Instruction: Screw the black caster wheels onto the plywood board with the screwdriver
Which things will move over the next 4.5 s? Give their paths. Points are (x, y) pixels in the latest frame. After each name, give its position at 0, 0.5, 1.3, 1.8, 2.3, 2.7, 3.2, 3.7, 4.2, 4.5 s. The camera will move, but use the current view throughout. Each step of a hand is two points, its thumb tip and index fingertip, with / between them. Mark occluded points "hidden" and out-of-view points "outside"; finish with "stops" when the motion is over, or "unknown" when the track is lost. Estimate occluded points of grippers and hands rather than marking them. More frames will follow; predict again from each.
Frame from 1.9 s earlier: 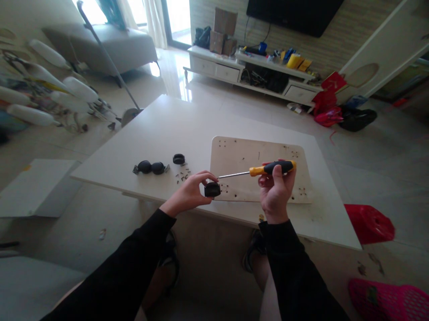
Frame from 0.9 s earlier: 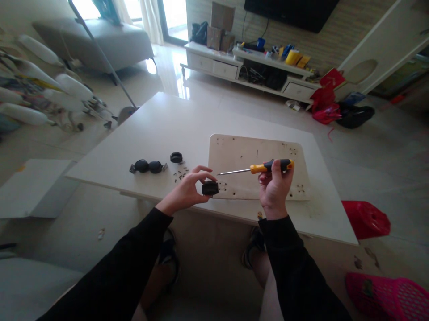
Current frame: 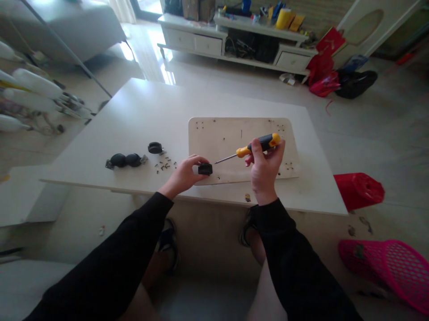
yellow and black screwdriver: (249, 149) (258, 149) (255, 148) (251, 149) (249, 149) (241, 152) (236, 151) stops
small metal screw: (216, 163) (225, 163) (225, 163) (222, 164) (222, 166) (219, 172) stops
right hand: (255, 136)/(266, 146) (263, 135)/(273, 145) (262, 133)/(271, 143) (255, 136)/(264, 141) (249, 138)/(258, 138) (238, 141)/(245, 140) (232, 146)/(239, 142) (227, 148)/(235, 143) (226, 151)/(233, 143) (226, 150)/(232, 140)

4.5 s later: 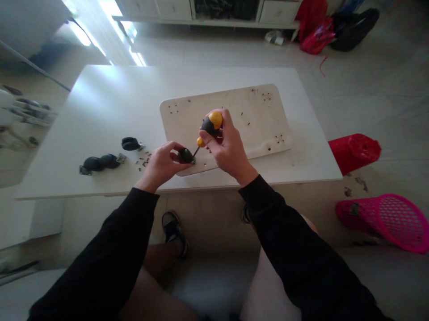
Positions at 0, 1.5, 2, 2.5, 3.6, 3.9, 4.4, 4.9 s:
yellow and black screwdriver: (207, 129) (198, 127) (199, 128) (192, 131) (183, 135) (188, 136) (182, 141) (185, 140)
left hand: (193, 165)/(185, 154) (192, 166)/(183, 155) (192, 166)/(182, 156) (193, 166)/(184, 151) (186, 167)/(179, 163) stops
right hand: (196, 132)/(202, 119) (194, 130)/(190, 103) (195, 131)/(189, 105) (193, 136)/(180, 112) (190, 133)/(164, 123) (186, 132)/(177, 135) (177, 142)/(158, 136) (174, 142)/(175, 141)

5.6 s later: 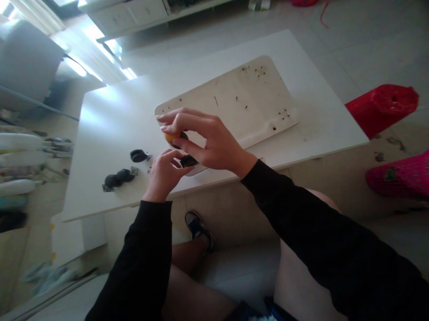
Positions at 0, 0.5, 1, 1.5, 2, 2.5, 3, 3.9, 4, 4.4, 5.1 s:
yellow and black screwdriver: (177, 140) (177, 140) (180, 139) (179, 139) (179, 138) (182, 145) (184, 142) (184, 139) (187, 133) (200, 112) (202, 112)
left hand: (191, 167)/(185, 164) (191, 167)/(184, 164) (192, 167)/(184, 164) (192, 167)/(185, 163) (192, 167)/(185, 163) (192, 166)/(185, 162) (191, 167)/(185, 163) (192, 167)/(185, 163) (192, 167)/(185, 163) (192, 169)/(188, 160) (161, 162)/(156, 155)
right hand: (171, 137)/(170, 144) (169, 143)/(173, 143) (177, 143)/(172, 139) (179, 148)/(170, 138) (182, 142)/(171, 137) (176, 148)/(172, 146) (179, 148)/(173, 145) (188, 144)/(169, 131) (188, 140)/(173, 119) (195, 119)/(195, 90) (196, 120)/(197, 94)

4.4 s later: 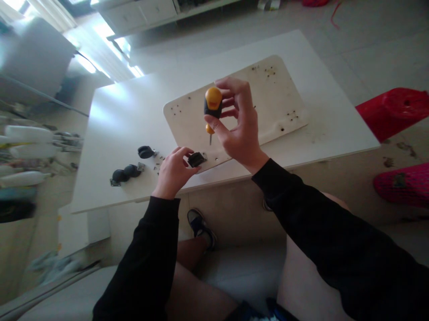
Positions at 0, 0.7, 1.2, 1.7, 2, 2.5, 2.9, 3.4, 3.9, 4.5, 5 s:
yellow and black screwdriver: (212, 111) (214, 110) (216, 108) (218, 107) (230, 106) (242, 120) (246, 117) (245, 116) (241, 117) (237, 119) (237, 119)
small metal screw: hidden hidden hidden hidden (168, 169) (195, 156) stops
left hand: (198, 168)/(195, 158) (168, 159)/(164, 152) (160, 175)/(156, 175) (160, 177)/(159, 178) (169, 170)/(167, 172) (197, 160)/(196, 160) (195, 159)/(189, 152) (196, 159)/(190, 151) (198, 159)/(192, 151) (196, 160)/(191, 152) (194, 157)/(188, 152)
right hand: (207, 117)/(209, 88) (208, 118)/(211, 92) (207, 117)/(212, 89) (210, 116)/(214, 88) (224, 105)/(239, 79) (257, 98)/(273, 94) (260, 96)/(280, 89) (259, 97)/(278, 89) (252, 99)/(272, 89) (249, 101)/(268, 91) (249, 102)/(266, 97)

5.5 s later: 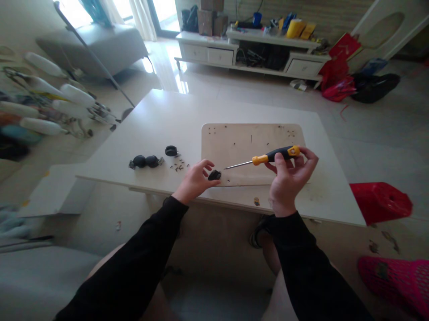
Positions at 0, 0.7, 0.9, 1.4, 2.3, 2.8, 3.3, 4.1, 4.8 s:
yellow and black screwdriver: (265, 158) (240, 167) (238, 168) (231, 170) (219, 175) (222, 179) (219, 177) stops
small metal screw: (225, 169) (218, 177) (217, 179) (213, 180) hidden hidden hidden hidden hidden
left hand: (219, 181)/(214, 169) (208, 179)/(214, 170) (206, 178)/(213, 170) (205, 175)/(212, 173) (205, 176)/(215, 171) (207, 177)/(216, 172) stops
right hand: (275, 154)/(296, 150) (239, 175)/(255, 159) (237, 176)/(250, 160) (232, 178)/(240, 162) (226, 181)/(220, 169) (221, 182)/(226, 181) (221, 181)/(224, 177) (223, 182)/(226, 174) (222, 181)/(221, 175)

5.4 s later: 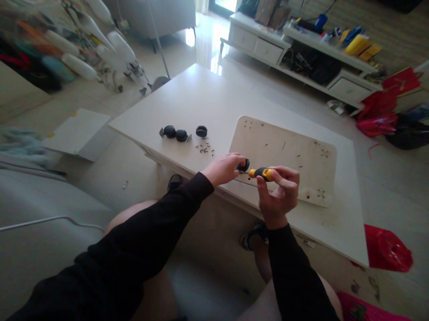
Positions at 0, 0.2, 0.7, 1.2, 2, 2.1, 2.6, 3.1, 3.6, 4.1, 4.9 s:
yellow and black screwdriver: (259, 173) (257, 173) (268, 174) (286, 175) (277, 176) (277, 176) (276, 176) (272, 177) (278, 175) (286, 173) (288, 168)
left hand: (235, 171)/(244, 169) (235, 171)/(244, 169) (235, 171)/(244, 169) (234, 168)/(244, 168) (235, 169)/(245, 166) (235, 168)/(244, 166) (244, 173)/(251, 164) (226, 159)/(227, 158) (213, 157)/(215, 157) (211, 156)/(212, 158) (246, 153)/(236, 153)
right hand: (257, 179)/(270, 175) (257, 181)/(267, 177) (269, 178)/(290, 174) (299, 170)/(316, 170) (285, 171)/(299, 167) (285, 171)/(299, 168) (289, 170)/(305, 168) (283, 171)/(300, 170) (290, 168)/(304, 167) (304, 165)/(315, 167) (310, 174)/(313, 177)

